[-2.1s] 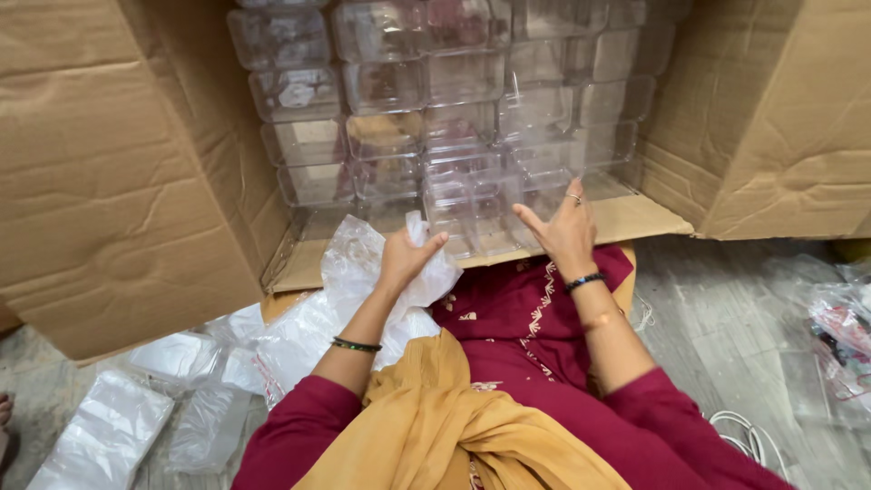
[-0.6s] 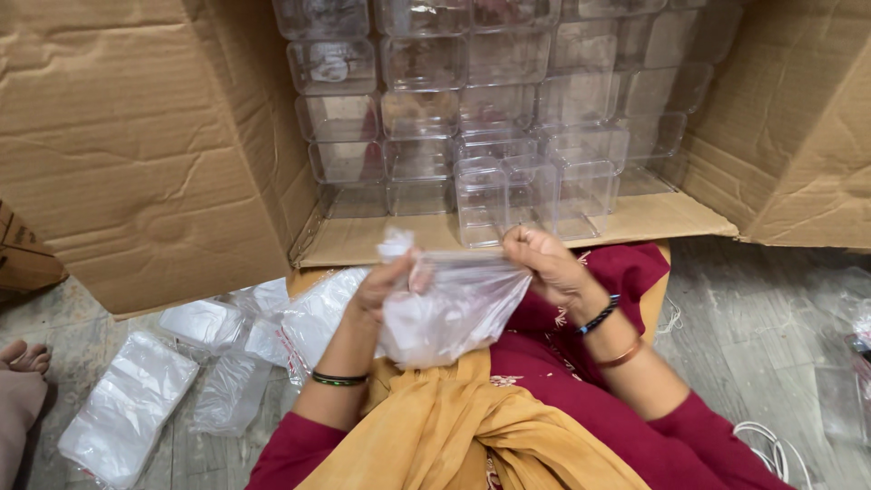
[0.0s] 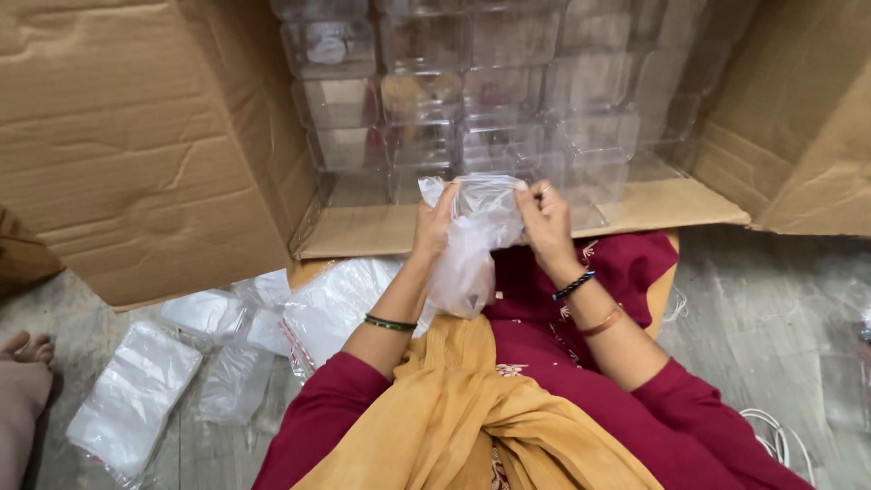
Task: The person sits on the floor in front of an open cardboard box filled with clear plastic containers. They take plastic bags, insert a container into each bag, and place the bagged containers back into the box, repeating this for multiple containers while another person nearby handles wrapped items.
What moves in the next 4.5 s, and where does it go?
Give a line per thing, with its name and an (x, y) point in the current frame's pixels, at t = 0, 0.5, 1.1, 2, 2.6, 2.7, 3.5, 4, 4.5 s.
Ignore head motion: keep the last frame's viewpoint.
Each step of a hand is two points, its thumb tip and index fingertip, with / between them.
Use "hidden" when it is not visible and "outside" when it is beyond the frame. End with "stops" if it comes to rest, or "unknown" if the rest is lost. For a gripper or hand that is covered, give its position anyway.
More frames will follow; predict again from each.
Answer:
bunch of thin plastic bags: (459, 265) (398, 313) (333, 367) (208, 379) (356, 291) (373, 298) (419, 309) (454, 249) (445, 257)
clear plastic container: (487, 215) (436, 267) (408, 311) (173, 414) (236, 332) stops
clear plastic container: (538, 184) (538, 184) (538, 184) (538, 184) (538, 184) (538, 184) (538, 184) (538, 184) (491, 225)
thin clear plastic bag: (483, 218) (436, 270) (411, 309) (176, 412) (236, 332) stops
thin clear plastic bag: hidden hidden hidden hidden hidden hidden (454, 308) (499, 222) (487, 232)
left hand: (459, 198)/(461, 191) (405, 238)/(419, 235) (351, 306)/(370, 302) (184, 334)/(209, 317) (386, 225)/(383, 235) (398, 228)/(396, 226) (448, 250)/(454, 267) (496, 201)/(504, 192) (484, 208)/(491, 191)
right hand: (521, 190)/(524, 206) (469, 239)/(463, 241) (355, 282)/(369, 280) (304, 337)/(311, 311) (410, 259)/(417, 235) (419, 247)/(417, 235) (488, 240)/(486, 249) (556, 186)/(563, 179) (534, 204)/(523, 216)

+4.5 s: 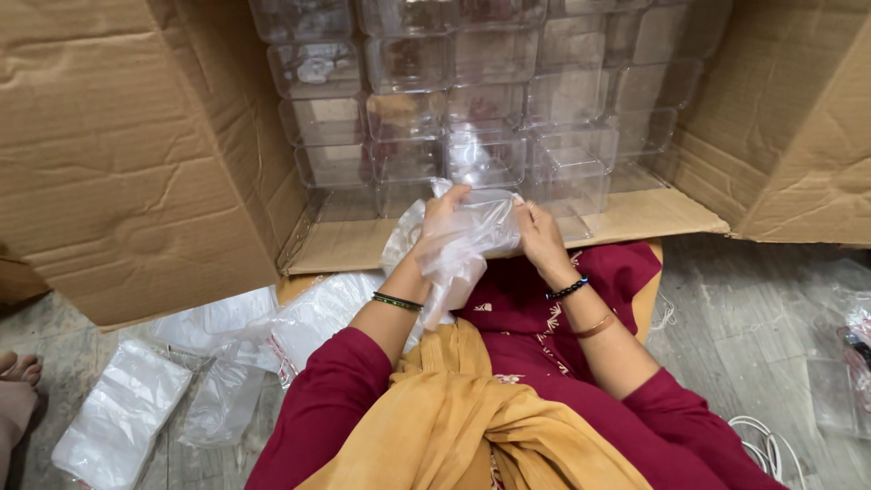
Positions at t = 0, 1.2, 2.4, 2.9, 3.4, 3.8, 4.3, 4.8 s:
bunch of thin plastic bags: (438, 256) (246, 420) (425, 286) (410, 316) (465, 272) (414, 306) (352, 384) (220, 457)
clear plastic container: (480, 225) (235, 358) (219, 341) (219, 341) (219, 341) (219, 341) (219, 341) hidden
clear plastic container: (547, 201) (467, 226) (475, 194) (475, 194) (489, 208) (440, 266) (415, 340) (196, 388)
clear plastic container: hidden hidden hidden hidden hidden hidden (468, 221) (458, 200)
thin clear plastic bag: (476, 229) (233, 360) (219, 341) (219, 341) (219, 341) (219, 341) (219, 341) hidden
thin clear plastic bag: hidden hidden (444, 279) (452, 291) (487, 229) (434, 279) (416, 339) (197, 387)
left hand: (473, 207)/(478, 192) (227, 345)/(229, 373) (434, 233)/(433, 236) (410, 248)/(419, 259) (458, 182)/(466, 190) (433, 219)/(452, 225) (352, 302)/(395, 311) (144, 429)/(183, 415)
right hand: (519, 202)/(510, 213) (457, 235)/(499, 172) (462, 220)/(461, 227) (507, 241)/(504, 240) (521, 181)/(517, 196) (475, 231)/(464, 209) (387, 273)/(378, 264) (466, 187)/(473, 174)

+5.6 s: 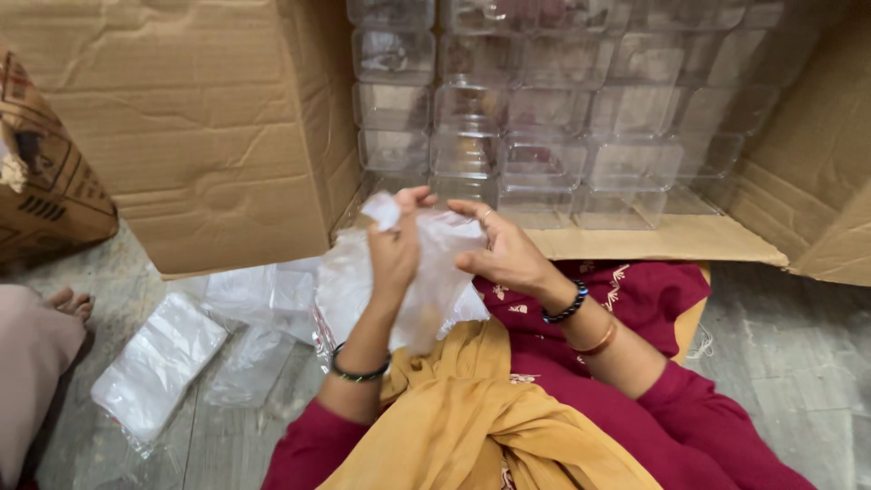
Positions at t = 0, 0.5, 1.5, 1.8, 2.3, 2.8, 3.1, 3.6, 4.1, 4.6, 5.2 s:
bunch of thin plastic bags: (415, 272) (479, 251) (487, 245) (489, 243) (508, 235) (490, 262) (453, 312) (221, 390) (263, 362) (415, 242) (449, 258)
clear plastic container: (533, 204) (533, 204) (533, 204) (533, 204) (563, 185) (532, 231) (492, 276) (255, 310) (263, 289) stops
clear plastic container: hidden hidden hidden hidden hidden (544, 186) (544, 186) (524, 195) (489, 191) (499, 171) (499, 171)
thin clear plastic bag: hidden (506, 251) (511, 203) (516, 186) (554, 183) (528, 241) (489, 280) (255, 309) (263, 289) stops
left hand: (409, 206)/(421, 197) (499, 198)/(497, 203) (514, 188)/(516, 182) (523, 175)/(525, 167) (537, 159)/(548, 154) (513, 180)/(506, 201) (480, 245)/(502, 271) (215, 342)/(223, 347) (264, 296)/(272, 306) (451, 167)/(453, 159) (477, 202)/(473, 223)
right hand: (465, 247)/(461, 216) (531, 199)/(522, 200) (544, 153)/(547, 149) (552, 135)/(557, 129) (612, 152)/(604, 159) (566, 208)/(564, 212) (524, 232)/(523, 231) (510, 225)/(516, 170) (481, 204)/(519, 166) (475, 234)/(482, 190) (505, 201)/(503, 211)

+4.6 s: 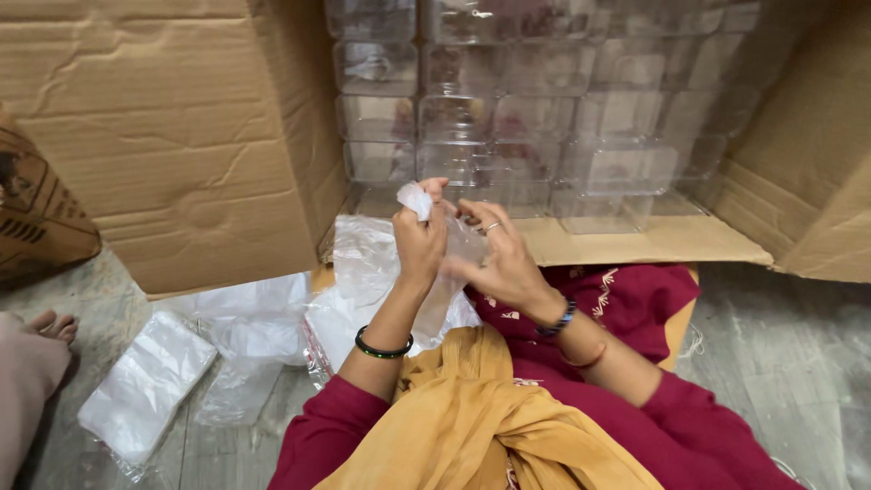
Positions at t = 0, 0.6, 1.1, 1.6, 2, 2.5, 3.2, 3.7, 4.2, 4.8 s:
bunch of thin plastic bags: (408, 265) (443, 280) (431, 310) (450, 255) (435, 285) (309, 414) (239, 401) (426, 278) (450, 286) (450, 294)
clear plastic container: (483, 201) (483, 201) (483, 201) (492, 196) (457, 222) (357, 348) (247, 311) stops
clear plastic container: (630, 169) (630, 169) (630, 169) (630, 169) (630, 169) (630, 169) (553, 183) (497, 192) stops
thin clear plastic bag: hidden (474, 274) (474, 284) (488, 203) (454, 227) (357, 348) (247, 311) stops
left hand: (442, 192)/(444, 182) (469, 223)/(465, 243) (437, 239)/(446, 243) (462, 160)/(463, 178) (453, 197)/(467, 200) (308, 356)/(316, 342) (251, 335)/(245, 356) (430, 194)/(451, 199) (474, 237)/(478, 236) (475, 238)/(468, 260)
right hand: (468, 256)/(473, 212) (496, 223)/(494, 232) (522, 243)/(518, 240) (507, 171)/(491, 176) (499, 194)/(485, 184) (470, 247)/(476, 239) (531, 222)/(549, 154) (487, 224)/(481, 192) (501, 234)/(496, 235) (503, 244)/(499, 248)

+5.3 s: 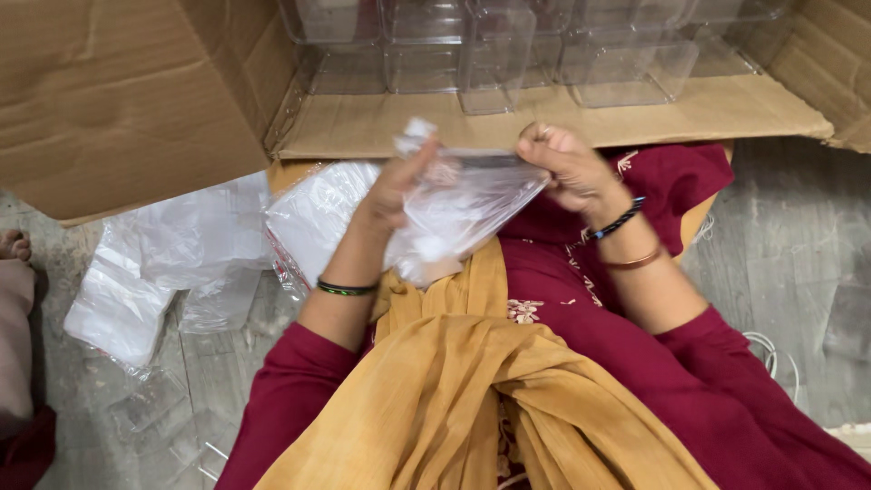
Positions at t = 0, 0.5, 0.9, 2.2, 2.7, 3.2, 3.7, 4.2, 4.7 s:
bunch of thin plastic bags: (435, 225) (469, 135) (433, 167) (198, 292) (308, 193) outside outside outside (360, 157)
clear plastic container: (493, 61) (490, 54) (457, 74) (167, 215) (199, 243) stops
clear plastic container: hidden hidden hidden hidden hidden outside (712, 1) (725, 48) (470, 135)
thin clear plastic bag: (474, 197) (488, 75) (449, 95) (166, 216) (199, 243) stops
left hand: (429, 130)/(443, 146) (462, 17)/(459, 11) (435, 25)/(444, 28) (169, 220)/(158, 244) (333, 134)/(330, 129) outside outside outside (423, 85)/(390, 48)
right hand: (525, 145)/(526, 145) (531, 16)/(523, 31) (515, 36)/(499, 21) unknown

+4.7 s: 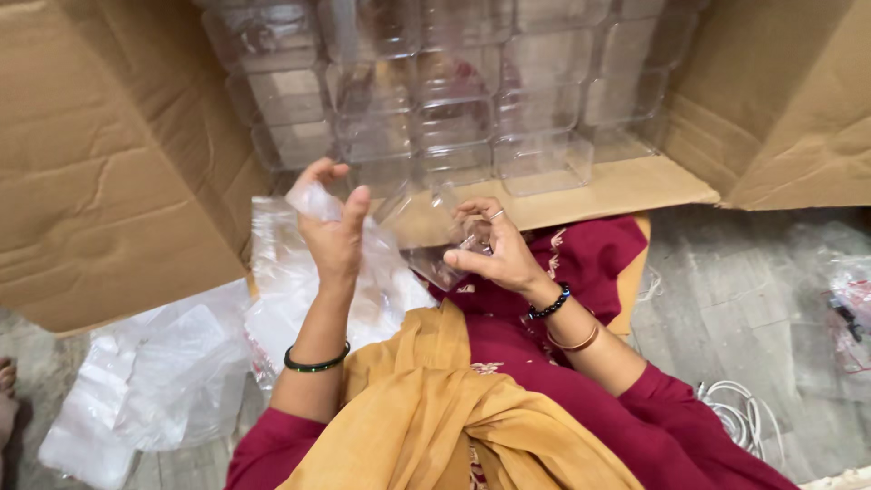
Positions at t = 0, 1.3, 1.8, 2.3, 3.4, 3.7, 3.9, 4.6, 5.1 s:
bunch of thin plastic bags: (327, 265) (381, 314) (384, 292) (379, 284) (393, 272) (402, 283) (408, 283) (379, 269) (409, 246)
clear plastic container: (429, 234) (410, 263) (413, 244) (396, 240) (433, 169) (433, 169) (433, 169) (433, 169) (424, 177)
thin clear plastic bag: hidden hidden hidden hidden (427, 262) (429, 271) (431, 267) (428, 230) (426, 195)
left hand: (378, 199)/(349, 172) (420, 261)/(392, 218) (401, 225)/(392, 203) (408, 223)/(387, 186) (407, 209)/(409, 218) (415, 221)/(421, 226) (420, 224)/(422, 242) (398, 189)/(408, 185) (393, 149)/(410, 156)
right hand: (450, 258)/(460, 209) (433, 281)/(433, 242) (434, 275)/(432, 229) (426, 286)/(432, 233) (444, 207)/(440, 205) (448, 216)/(443, 215) (453, 213)/(451, 214) (478, 176)/(478, 177) (451, 149)/(432, 152)

